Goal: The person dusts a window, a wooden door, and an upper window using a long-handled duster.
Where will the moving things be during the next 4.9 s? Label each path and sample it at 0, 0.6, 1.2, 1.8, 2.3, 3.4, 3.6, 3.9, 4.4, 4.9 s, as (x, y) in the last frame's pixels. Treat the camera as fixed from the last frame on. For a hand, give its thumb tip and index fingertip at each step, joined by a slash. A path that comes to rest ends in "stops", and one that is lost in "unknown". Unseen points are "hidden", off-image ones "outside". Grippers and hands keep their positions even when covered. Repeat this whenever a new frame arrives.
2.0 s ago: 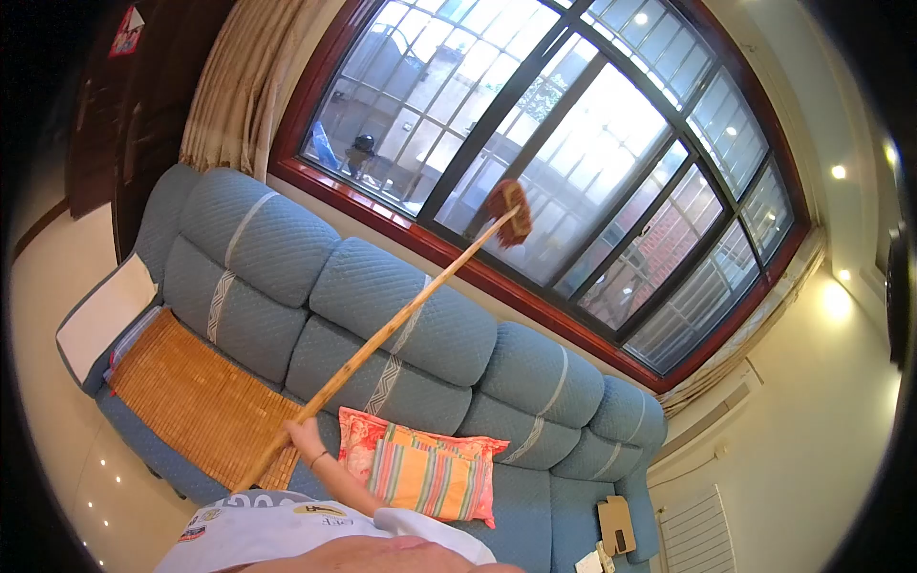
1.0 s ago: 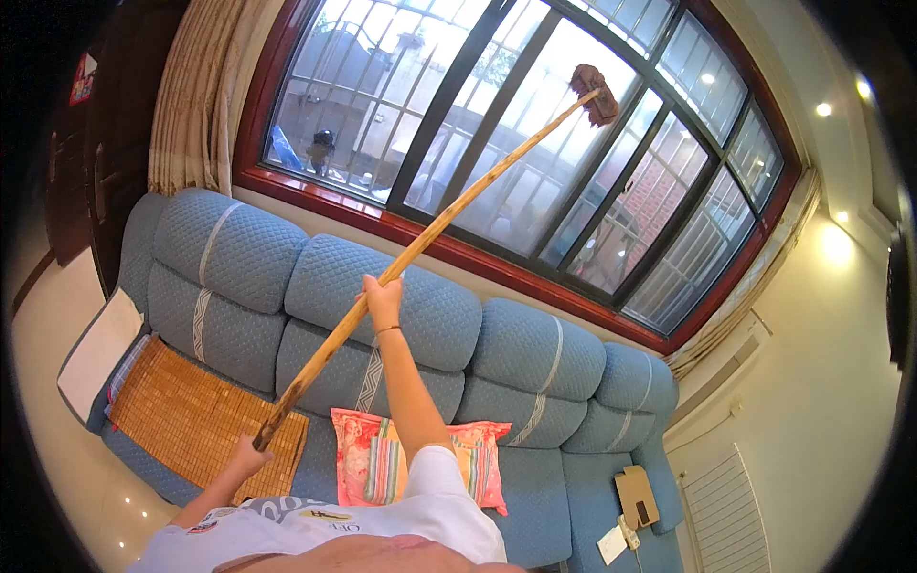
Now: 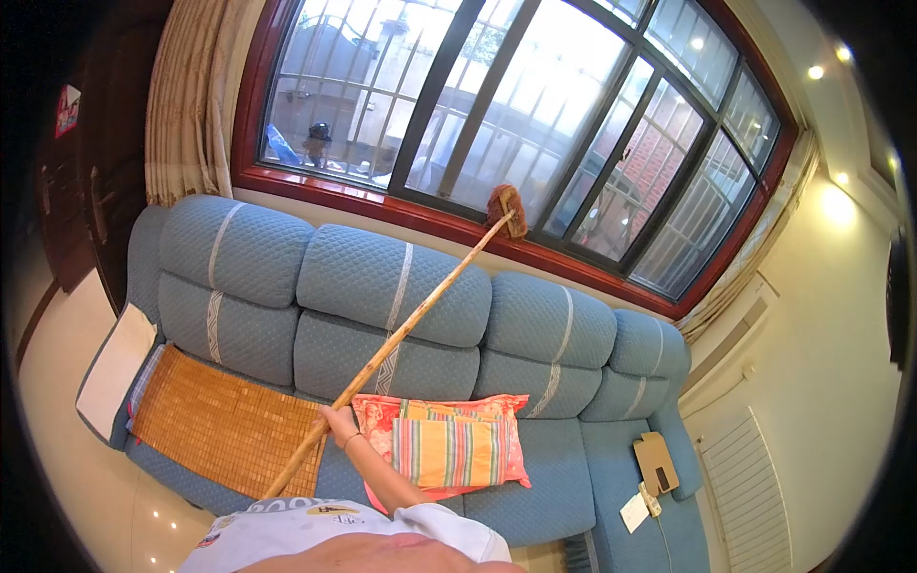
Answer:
long wooden-handled duster: (397, 338) (458, 223) (436, 286) (401, 337) (371, 327) (459, 330) (463, 334) (446, 340) (419, 338) (416, 343)
left hand: (239, 517)/(231, 517) (293, 451)/(287, 451) (262, 474)/(259, 473) (218, 532)/(212, 529) (179, 549)/(175, 550) (290, 479)/(284, 476) (290, 484)/(282, 483) (264, 502)/(260, 504) (241, 542)/(236, 547) (243, 556)/(243, 559)
right hand: (319, 406)/(321, 413) (406, 259)/(418, 257) (385, 317)/(385, 323) (328, 398)/(330, 399) (278, 401)/(279, 404) (443, 328)/(444, 336) (443, 334)/(444, 342) (414, 350)/(418, 359) (367, 368)/(375, 374) (351, 388)/(358, 391)

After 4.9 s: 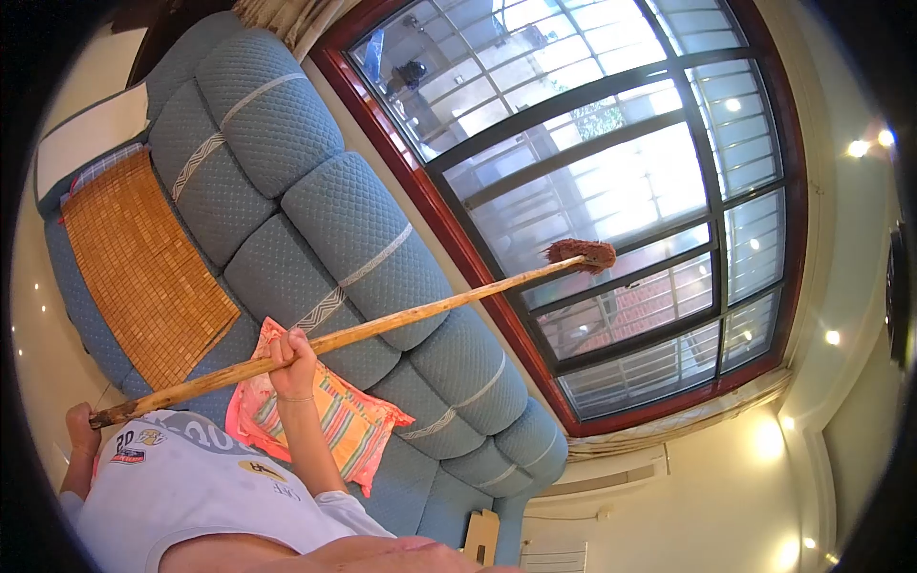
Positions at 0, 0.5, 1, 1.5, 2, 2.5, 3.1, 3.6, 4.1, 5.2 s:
long wooden-handled duster: (370, 329) (326, 250) (311, 137) (371, 10) outside outside outside (380, 3) outside outside
left hand: (90, 415)/(88, 418) (78, 379)/(72, 384) (68, 332)/(63, 333) (132, 223)/(127, 224) (191, 143)/(186, 143) unknown
right hand: (290, 336)/(295, 343) (207, 256)/(210, 260) (172, 148)/(175, 147) (328, 27)/(340, 28) (203, 104)/(218, 98) (171, 87)/(178, 79) (168, 84)/(174, 78) (174, 121)/(172, 117) (230, 76)/(222, 81) (225, 74)/(212, 82)

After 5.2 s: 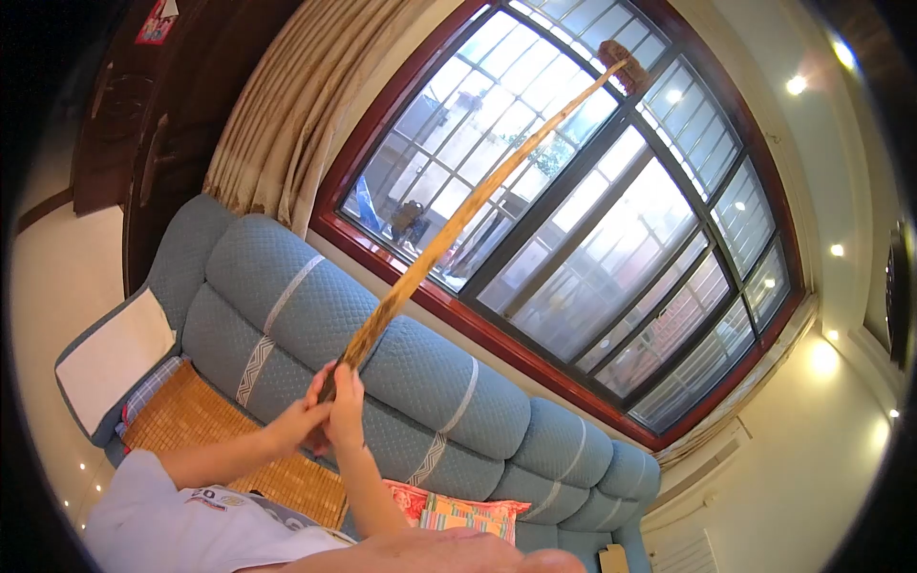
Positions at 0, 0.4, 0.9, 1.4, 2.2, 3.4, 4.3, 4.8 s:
long wooden-handled duster: (453, 228) (514, 165) (473, 187) (431, 191) (394, 205) (359, 191) (357, 111) (345, 163)
left hand: (331, 402)/(339, 406) (437, 299)/(432, 302) (388, 297)/(393, 290) (327, 336)/(338, 329) (287, 371)/(298, 364) (257, 365)/(267, 359) (279, 213)/(286, 244) (248, 328)/(263, 332)
right hand: (343, 366)/(329, 372) (445, 252)/(422, 267) (401, 271)/(382, 291) (336, 315)/(321, 332) (290, 354)/(281, 365) (263, 347)/(256, 355) (293, 194)/(279, 214) (256, 311)/(248, 325)

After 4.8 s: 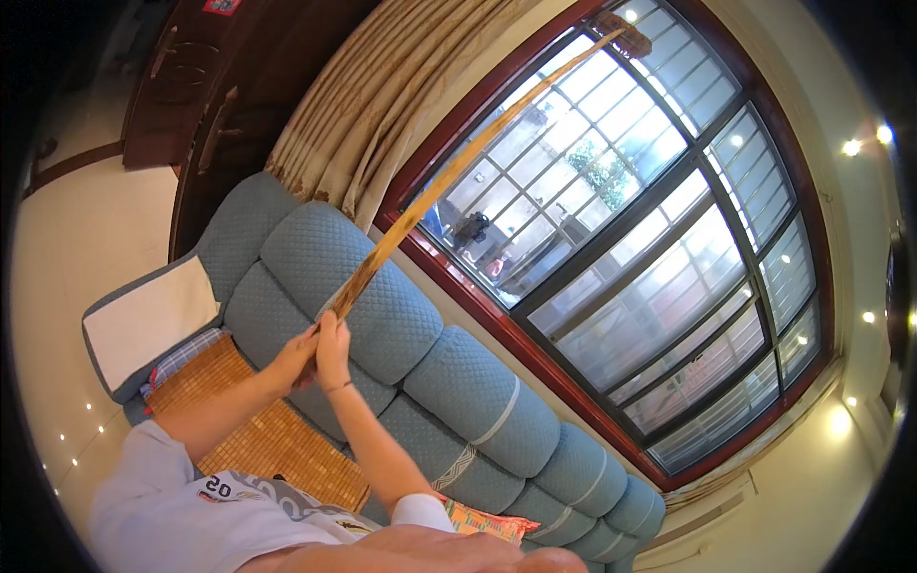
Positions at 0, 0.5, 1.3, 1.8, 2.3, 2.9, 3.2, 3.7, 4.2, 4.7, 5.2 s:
long wooden-handled duster: (444, 179) (511, 94) (473, 133) (546, 79) (594, 125) (565, 178) (532, 217) (465, 205) (446, 148) (466, 78) (416, 180)
left hand: (322, 330)/(334, 334) (432, 165)/(420, 199) (376, 237)/(381, 253) (448, 205)/(441, 196) (497, 237)/(491, 232) (420, 296)/(420, 296) (377, 359)/(370, 354) (302, 385)/(298, 372) (325, 329)/(319, 312) (362, 219)/(355, 211) (290, 384)/(286, 374)
right hand: (331, 312)/(319, 324) (443, 145)/(418, 164) (385, 217)/(372, 228) (473, 113)/(475, 121) (528, 149)/(531, 158) (475, 213)/(480, 219) (472, 231)/(478, 239) (405, 234)/(410, 238) (414, 159)/(416, 166) (435, 95)/(439, 100) (336, 244)/(360, 241)

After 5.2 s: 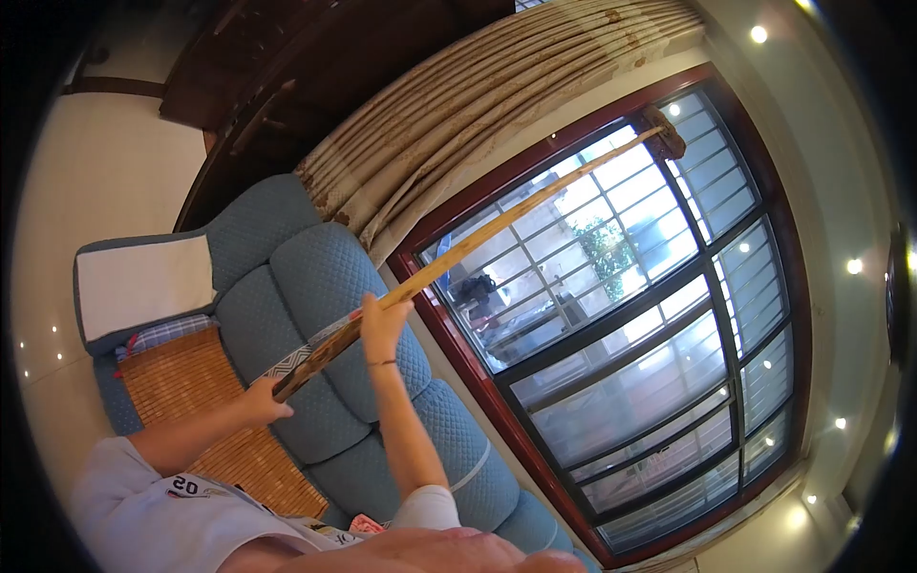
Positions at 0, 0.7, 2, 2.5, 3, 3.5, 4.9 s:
long wooden-handled duster: (461, 249) (462, 282) (353, 324) (411, 284) (426, 299) (468, 322) (478, 393)
left hand: (289, 411)/(285, 399) (288, 457)/(276, 450) (163, 511)/(157, 505) (227, 454)/(222, 449) (222, 479)/(217, 475) (278, 474)/(271, 469) (277, 530)/(271, 525)
right hand: (371, 291)/(393, 293) (354, 343)/(373, 341) (230, 400)/(232, 407) (350, 309)/(351, 316) (331, 356)/(335, 360) (416, 341)/(418, 347) (405, 434)/(406, 437)

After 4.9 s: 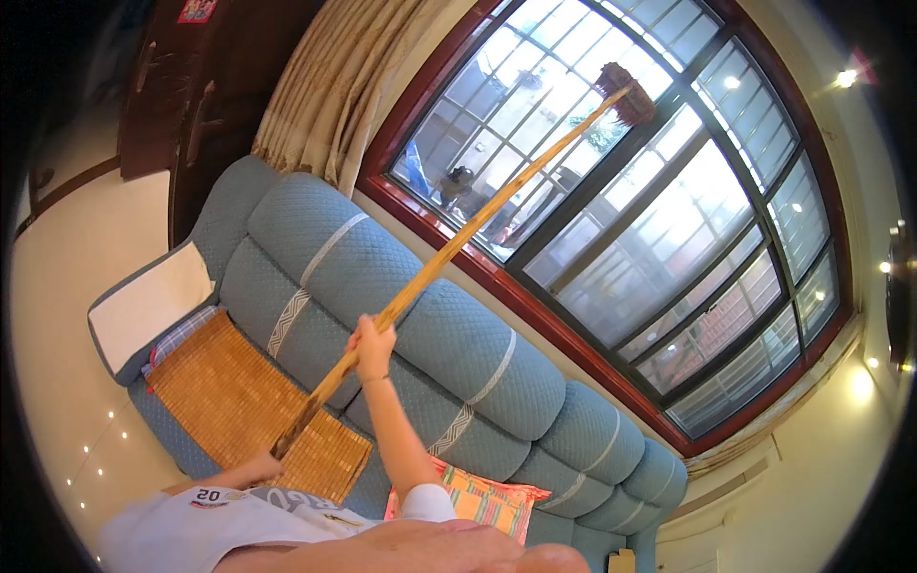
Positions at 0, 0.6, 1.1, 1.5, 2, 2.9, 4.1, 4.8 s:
long wooden-handled duster: (441, 258) (439, 272) (357, 346) (336, 366) (398, 233) (270, 312) (251, 292) (292, 320)
left hand: (286, 467)/(280, 463) (295, 481)/(284, 475) (226, 533)/(217, 530) (215, 540)/(207, 537) (263, 416)/(255, 414) (183, 514)/(177, 510) (173, 502)/(165, 502) (192, 519)/(186, 516)
right hand: (365, 317)/(368, 322) (378, 314)/(386, 317) (284, 399)/(291, 401) (263, 420)/(273, 421) (353, 256)/(359, 259) (208, 378)/(222, 378) (204, 350)/(216, 354) (223, 392)/(230, 390)

